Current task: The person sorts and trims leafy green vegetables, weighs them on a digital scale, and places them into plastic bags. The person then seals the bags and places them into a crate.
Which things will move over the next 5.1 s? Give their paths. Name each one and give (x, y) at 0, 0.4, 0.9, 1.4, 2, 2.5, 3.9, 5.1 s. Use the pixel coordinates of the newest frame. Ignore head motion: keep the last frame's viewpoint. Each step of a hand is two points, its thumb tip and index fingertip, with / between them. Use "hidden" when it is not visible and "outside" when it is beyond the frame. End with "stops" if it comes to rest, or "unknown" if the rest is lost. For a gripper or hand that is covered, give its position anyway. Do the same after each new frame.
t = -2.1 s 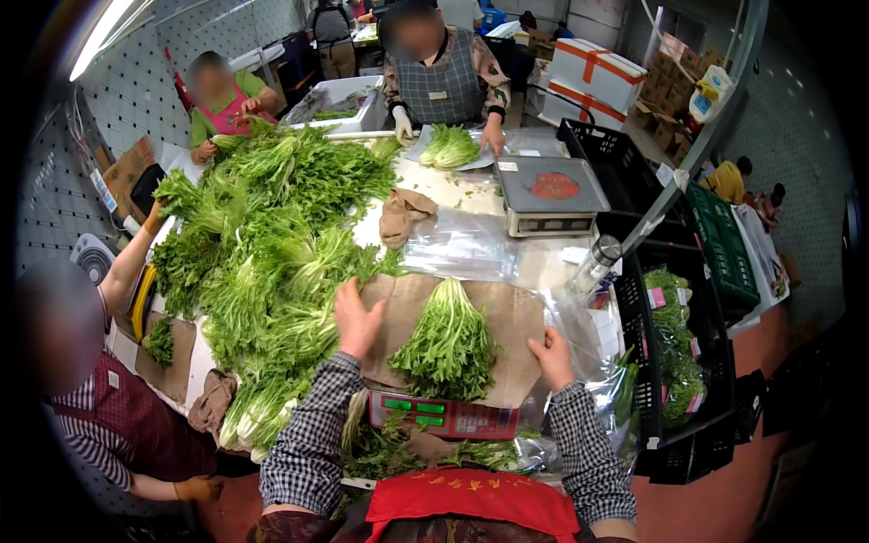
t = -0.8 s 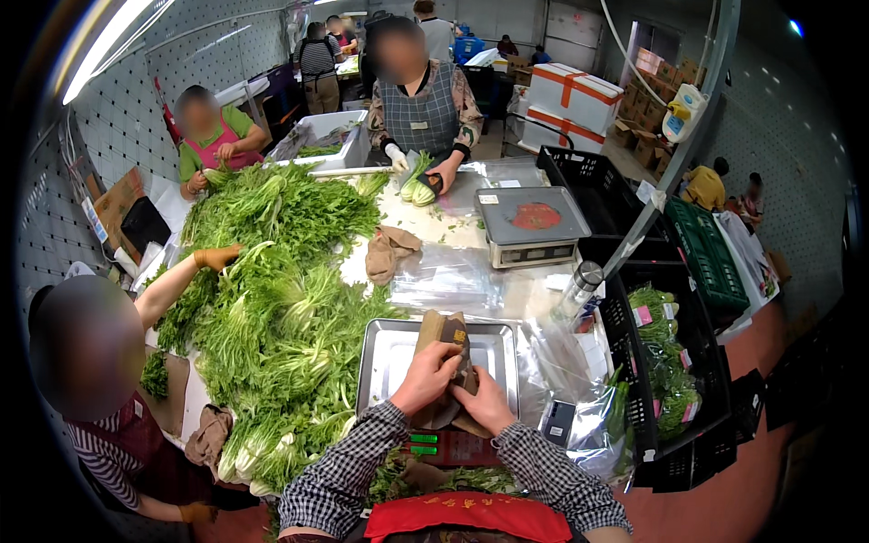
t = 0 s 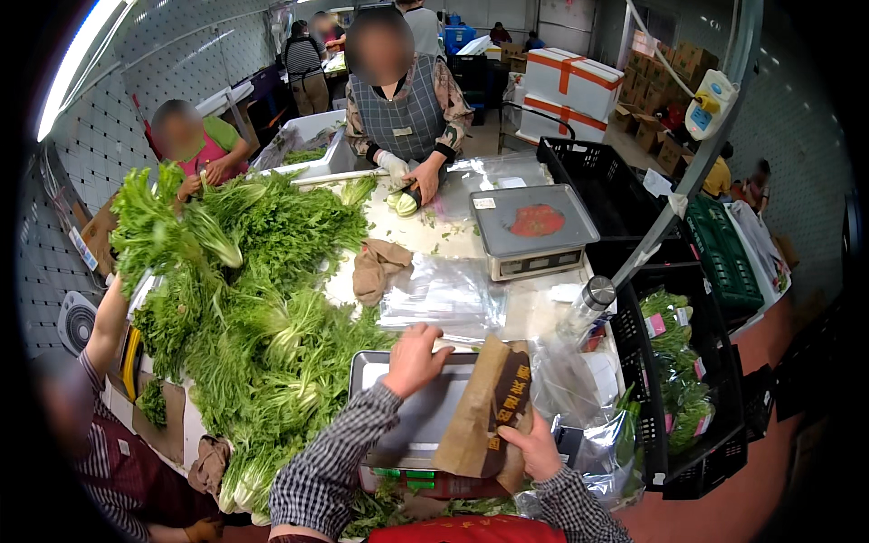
brown printed wrapping sheet: (489, 411) (517, 405) (518, 409) (539, 427) (547, 443) (495, 462) (481, 435) (452, 468)
clear plastic bag: (441, 299) (444, 297) (445, 292) (442, 377) (446, 379) (436, 379) (453, 411) (424, 429)
left hand: (451, 351)/(439, 335) (434, 325)/(434, 321) (415, 285)/(415, 285) (443, 430)/(440, 427) (455, 420)/(448, 417) (449, 385)/(443, 388) (458, 456)/(446, 438) (461, 460)/(470, 442)
right hand: (500, 430)/(507, 405) (529, 429)/(537, 404) (534, 432)/(542, 405) (554, 450)/(559, 421) (561, 468)/(567, 435) (519, 478)/(526, 430) (501, 452)/(509, 425) (472, 472)/(486, 421)

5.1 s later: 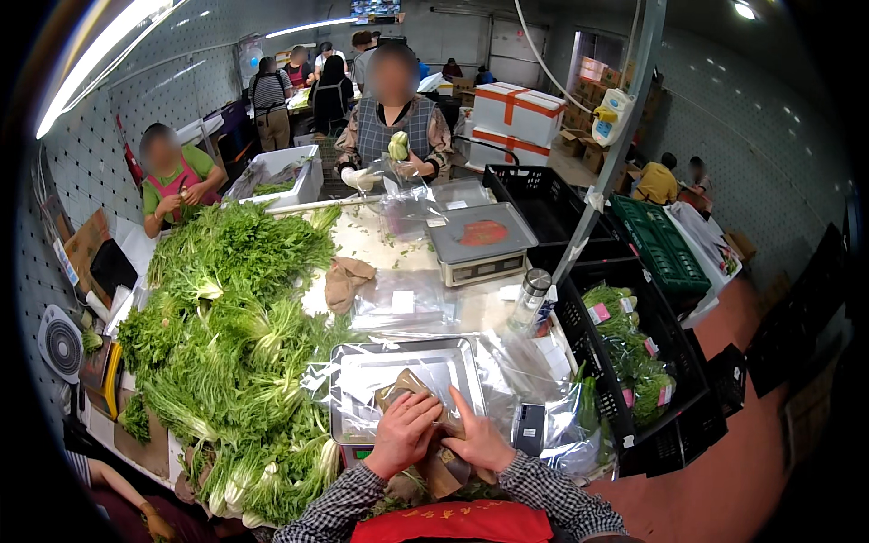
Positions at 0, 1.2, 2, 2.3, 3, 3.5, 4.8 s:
bunch of leafy greens: hidden hidden hidden (418, 457) (394, 376) hidden hidden
brown printed wrapping sheet: (429, 434) (427, 416) (420, 449) (405, 419) (408, 370) (432, 403) (451, 420)
clear plastic bag: (401, 396) (416, 393) (418, 439) (407, 412) (411, 368) (434, 408) (462, 415)
left hand: (436, 425)/(441, 405) (414, 463)/(405, 443) (393, 505)/(403, 502) (381, 456)/(389, 459) (348, 358)/(351, 368) (416, 432)/(415, 428) (412, 390)/(401, 399)
right hand: (447, 440)/(454, 392) (443, 426)/(455, 410) (468, 487)/(483, 482) (460, 438)/(476, 444) (475, 367)/(486, 371) (516, 427)/(524, 412) (503, 440)/(505, 431)

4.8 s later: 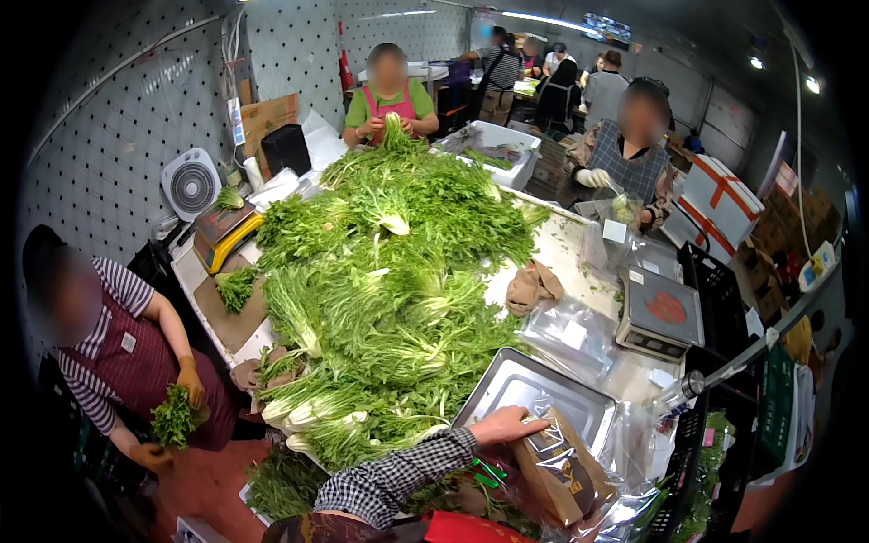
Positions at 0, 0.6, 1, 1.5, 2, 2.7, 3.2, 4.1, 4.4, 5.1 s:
bunch of leafy greens: hidden hidden hidden (530, 457) (468, 393) (501, 391) (512, 413) (403, 285) (472, 360) (505, 430)
brown printed wrapping sheet: (557, 466) (587, 469) (579, 462) (656, 472) (639, 461) (629, 468) stops
clear plastic bag: (563, 466) (590, 473) (580, 474) (565, 477) (504, 400) (515, 400) (517, 426) (419, 286) (483, 369) (515, 442)
left hand: (546, 423)/(524, 422) (526, 430)/(543, 449) (501, 445)/(539, 456) (488, 445)/(510, 444) (403, 397)/(421, 385) (438, 384)/(457, 383) (453, 419)/(460, 411) (370, 322)/(375, 317) (415, 381)/(421, 373) (462, 441)/(463, 429)
right hand: (575, 504)/(580, 497) (627, 506)/(630, 490) (647, 482)/(643, 483) (734, 484)/(739, 456) (633, 510)/(638, 501) (677, 403)/(697, 373) (594, 477)/(585, 469) (531, 494)/(522, 489) (544, 471)/(534, 460) (582, 469)/(565, 451)

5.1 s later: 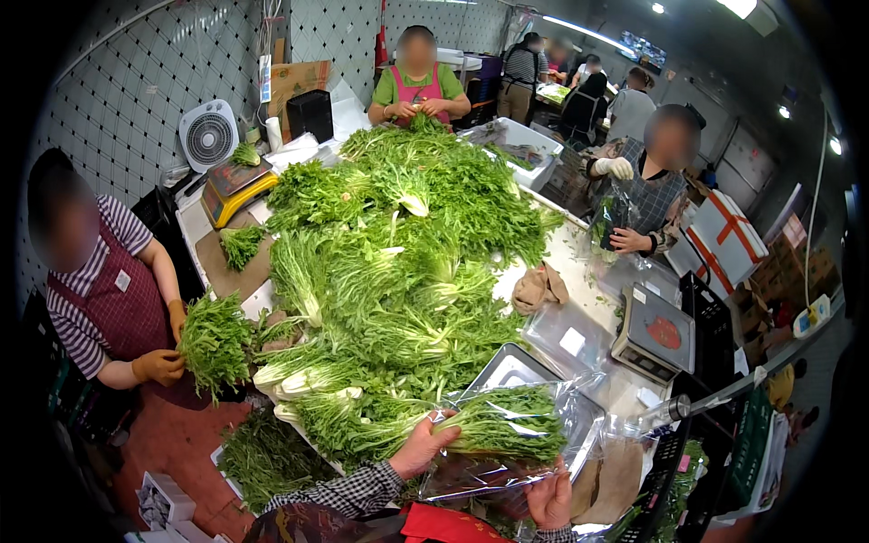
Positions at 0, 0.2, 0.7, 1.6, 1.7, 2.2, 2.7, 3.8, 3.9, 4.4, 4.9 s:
bunch of leafy greens: (500, 424) (499, 427) (495, 436) (490, 461) (491, 462) (499, 464) (496, 460) (494, 464) stops
clear plastic bag: (508, 437) (507, 441) (509, 439) (507, 450) (507, 451) (523, 445) (519, 443) (510, 446) (510, 446) (513, 447) (502, 455)
left hand: (457, 429)/(458, 418) (457, 434)/(456, 421) (444, 448)/(444, 430) (433, 473)/(422, 469) (449, 451)/(446, 434) (529, 368)/(526, 376) (526, 348)/(531, 322) (529, 368)/(525, 370) (533, 368)/(526, 369) (519, 351)/(518, 357) (482, 416)/(487, 419)
right hand: (569, 472)/(554, 452) (570, 468)/(554, 452) (584, 446)/(576, 440) (592, 439)/(580, 434) (593, 439)/(580, 436) (601, 440)/(583, 437) (612, 442)/(591, 439) (554, 459)/(545, 455) (557, 459)/(549, 454) (590, 437)/(580, 430) (564, 461)/(557, 444)

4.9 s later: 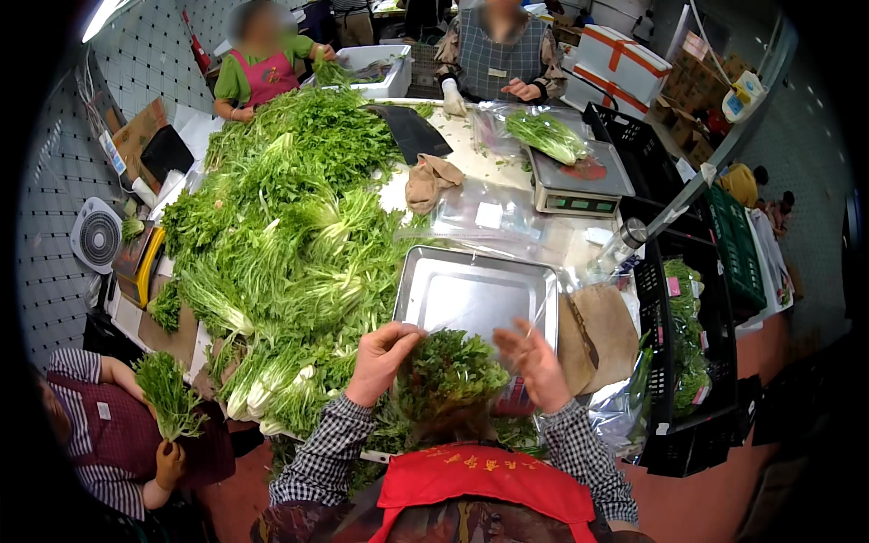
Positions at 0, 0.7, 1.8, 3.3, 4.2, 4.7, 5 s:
bunch of leafy greens: (452, 380) (489, 392) (485, 383) (481, 384) (478, 382) stops
clear plastic bag: (458, 364) (489, 374) (490, 353) (485, 352) (477, 354) stops
thin adhesive backing strip: hidden hidden hidden hidden hidden (520, 226) (681, 256)
left hand: (413, 335)/(422, 335) (452, 346)/(450, 353) (440, 304)/(445, 296) (435, 282)/(437, 288) (438, 278)/(444, 261) (421, 275)/(426, 255) (408, 274)/(415, 257)
right hand: (527, 341)/(513, 326) (544, 360)/(529, 365) (568, 301)/(561, 302) (573, 290)/(569, 295) (447, 273)/(451, 260) (564, 189)/(561, 192) (737, 286)/(734, 284)

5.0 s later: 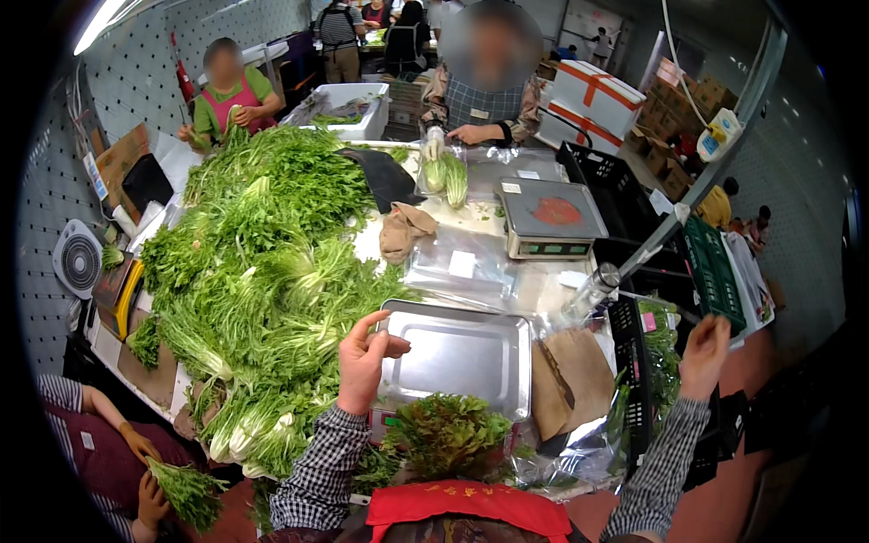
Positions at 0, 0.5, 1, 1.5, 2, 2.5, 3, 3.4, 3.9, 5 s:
bunch of leafy greens: (449, 434) (449, 436) (448, 434) (447, 447) (452, 442) (456, 442) (452, 441) (456, 438) (457, 435) (443, 409)
clear plastic bag: (451, 411) (453, 426) (452, 424) (453, 435) (459, 440) (457, 442) (457, 441) (459, 438) (459, 435) (439, 410)
left hand: (385, 332)/(391, 314) (392, 409)/(388, 394) (400, 409)/(401, 405) (392, 412)/(401, 409) (385, 412)/(397, 417) (395, 424)/(392, 427) (406, 467)/(406, 468) (410, 463)/(407, 460) (419, 451)/(418, 448) (437, 431)/(461, 430)
right hand: (713, 327)/(711, 325) (542, 435)/(545, 429) (519, 400)/(511, 397) (533, 409)/(522, 408) (539, 409)/(537, 409) (512, 455)/(510, 460) (513, 466)/(510, 468) (509, 458)/(515, 451) (502, 452)/(504, 451) (431, 488)/(416, 474)

